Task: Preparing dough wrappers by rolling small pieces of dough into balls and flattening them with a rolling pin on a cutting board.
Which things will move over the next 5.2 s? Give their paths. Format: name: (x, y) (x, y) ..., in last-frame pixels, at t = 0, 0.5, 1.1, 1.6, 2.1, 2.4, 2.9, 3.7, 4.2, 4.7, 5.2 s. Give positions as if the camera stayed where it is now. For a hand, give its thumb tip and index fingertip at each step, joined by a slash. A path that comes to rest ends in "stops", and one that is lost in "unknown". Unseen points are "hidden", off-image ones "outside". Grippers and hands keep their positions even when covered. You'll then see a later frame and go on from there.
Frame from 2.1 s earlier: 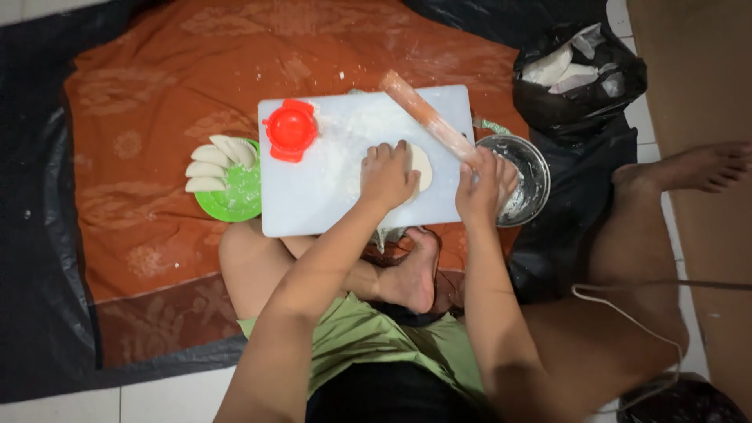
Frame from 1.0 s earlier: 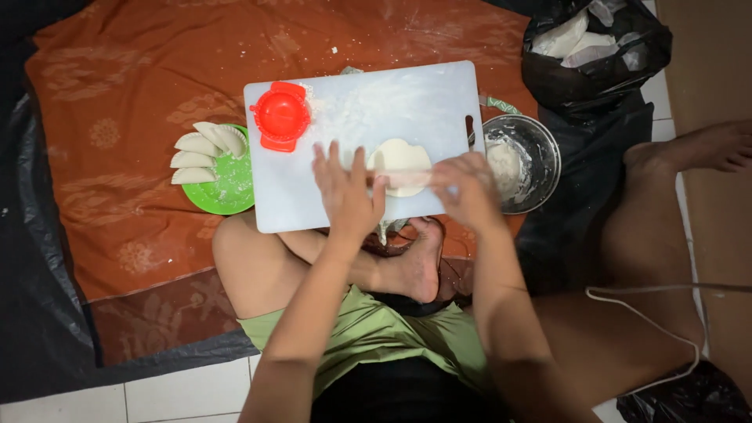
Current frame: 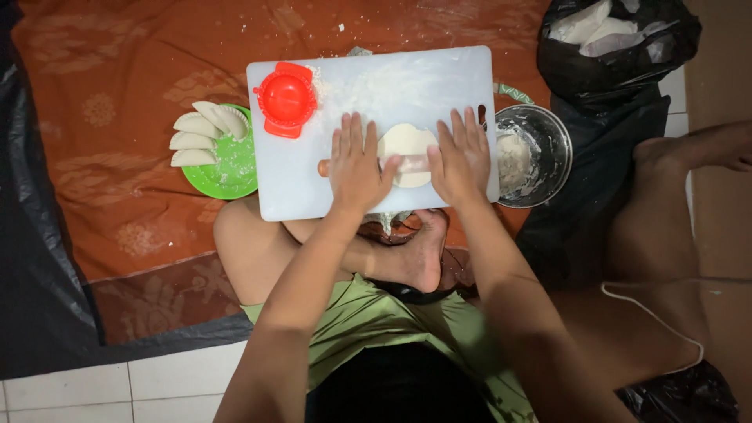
round white dough wrapper: (407, 155) (407, 155) (407, 155) (412, 162) (411, 151) (420, 116) (407, 138) stops
wooden rolling pin: (402, 165) (404, 167) (394, 175) (436, 138) (459, 113) (485, 113) (430, 165) (429, 140) (419, 153) (410, 111) (408, 130)
left hand: (400, 159)/(370, 125) (388, 158)/(374, 125) (381, 182)/(363, 150) (413, 200)/(403, 171) (411, 170)/(410, 164) (387, 109)/(392, 105) (410, 164)/(387, 129) (414, 110)/(385, 82) (391, 154)/(371, 131) (384, 60)/(367, 37) (382, 126)/(364, 94)
right hand: (430, 147)/(441, 123) (430, 148)/(443, 126) (421, 175)/(429, 148) (464, 160)/(471, 140) (482, 154)/(496, 136) (508, 153)/(524, 132) (460, 176)/(459, 172) (465, 116)/(473, 97) (450, 161)/(451, 141) (439, 72)/(447, 55) (441, 129)/(441, 105)

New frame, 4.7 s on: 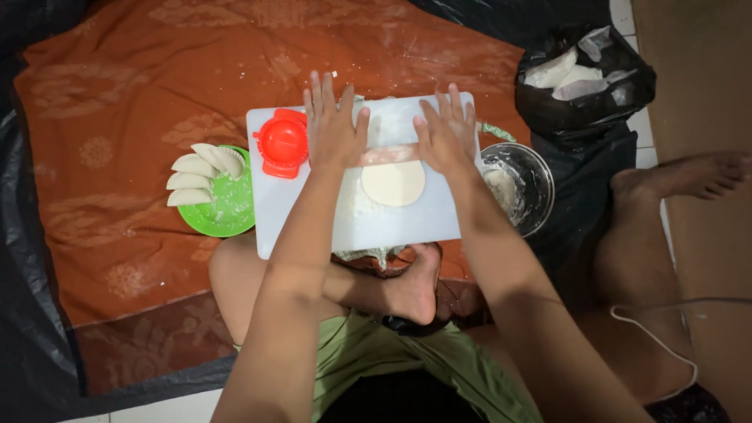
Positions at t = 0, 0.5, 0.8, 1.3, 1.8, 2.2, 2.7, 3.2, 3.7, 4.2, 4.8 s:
round white dough wrapper: (392, 177) (392, 177) (392, 177) (398, 175) (392, 171) (390, 171) (405, 159) (434, 176) (453, 174) (416, 188) (379, 180)
wooden rolling pin: (391, 154) (388, 172) (386, 174) (416, 128) (413, 122) stops
red plastic dumpling mold: (283, 142) (283, 142) (283, 142) (283, 142) (283, 142) (283, 142) (283, 142) (286, 133) (367, 177) (374, 195) (374, 195)
left hand: (365, 109)/(349, 89) (364, 168)/(347, 139) (279, 200)/(301, 170) (398, 179)/(374, 155) (373, 164)/(368, 156) (369, 165)/(367, 158) (400, 150)/(407, 140) (320, 140)/(302, 122) (389, 194)/(361, 168) (403, 200)/(391, 191) (354, 193)/(348, 168)
right hand: (417, 119)/(424, 104) (421, 170)/(420, 148) (415, 191)/(423, 175) (438, 152)/(450, 137) (439, 159)/(458, 137) (443, 159)/(460, 136) (464, 155)/(469, 144) (480, 158)/(447, 147) (495, 150)/(465, 141) (441, 170)/(435, 152) (407, 200)/(395, 189)

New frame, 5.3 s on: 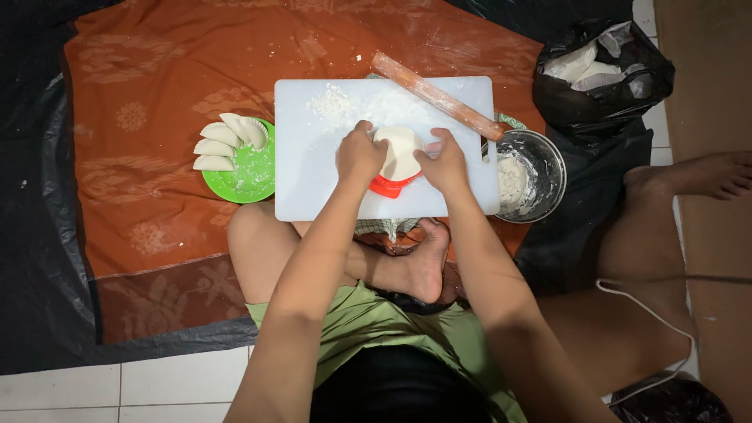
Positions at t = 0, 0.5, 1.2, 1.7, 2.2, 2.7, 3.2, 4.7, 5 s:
round white dough wrapper: (397, 153) (395, 147) (396, 144) (393, 158) (396, 155) (390, 156) (390, 158) (410, 185) (409, 188)
red plastic dumpling mold: (394, 168) (394, 168) (394, 168) (394, 168) (390, 162) (393, 160) (391, 162) (409, 178) (409, 180)
left hand: (384, 143)/(369, 131) (379, 139)/(365, 119) (374, 144)/(370, 135) (376, 158)/(367, 147) (360, 148)/(356, 137) (373, 161)/(359, 151) (371, 154)/(359, 143) (405, 173)/(401, 165) (405, 175)/(402, 165)
right hand: (417, 151)/(434, 132) (425, 140)/(443, 120) (423, 142)/(435, 121) (415, 160)/(428, 138) (410, 173)/(422, 153) (409, 168)/(424, 155) (410, 161)/(421, 144) (412, 171)/(417, 159) (414, 171)/(417, 161)

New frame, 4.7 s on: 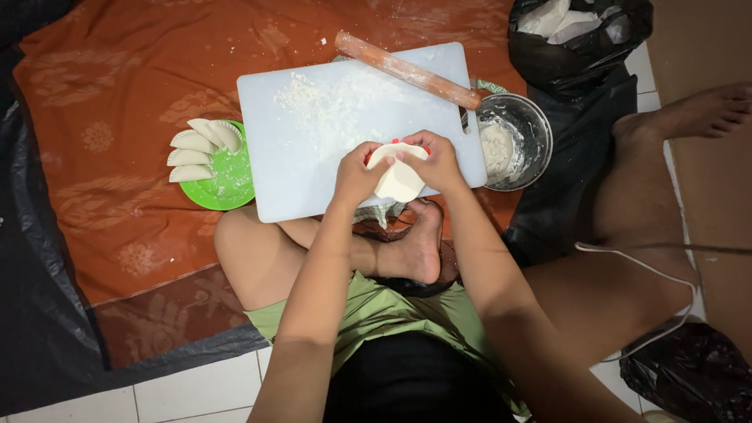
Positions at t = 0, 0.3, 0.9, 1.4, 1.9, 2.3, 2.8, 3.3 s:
round white dough wrapper: (398, 172) (398, 174) (397, 173) (393, 172) (392, 169) (386, 171) stops
red plastic dumpling mold: (396, 165) (396, 167) (395, 167) (395, 166) (393, 161) (385, 164) (377, 174) (387, 170)
left hand: (392, 159)/(387, 151) (392, 161)/(388, 151) (390, 161)/(386, 154) (385, 157)/(380, 151) (381, 153)/(376, 152) (377, 156)/(364, 142) (369, 167)/(339, 147) (378, 162)/(372, 152)
right hand: (399, 156)/(403, 143) (400, 156)/(403, 145) (397, 158)/(401, 143) (399, 161)/(412, 118) (400, 165)/(412, 120) (398, 181)/(405, 119) (392, 173)/(389, 128) (392, 168)/(389, 147)

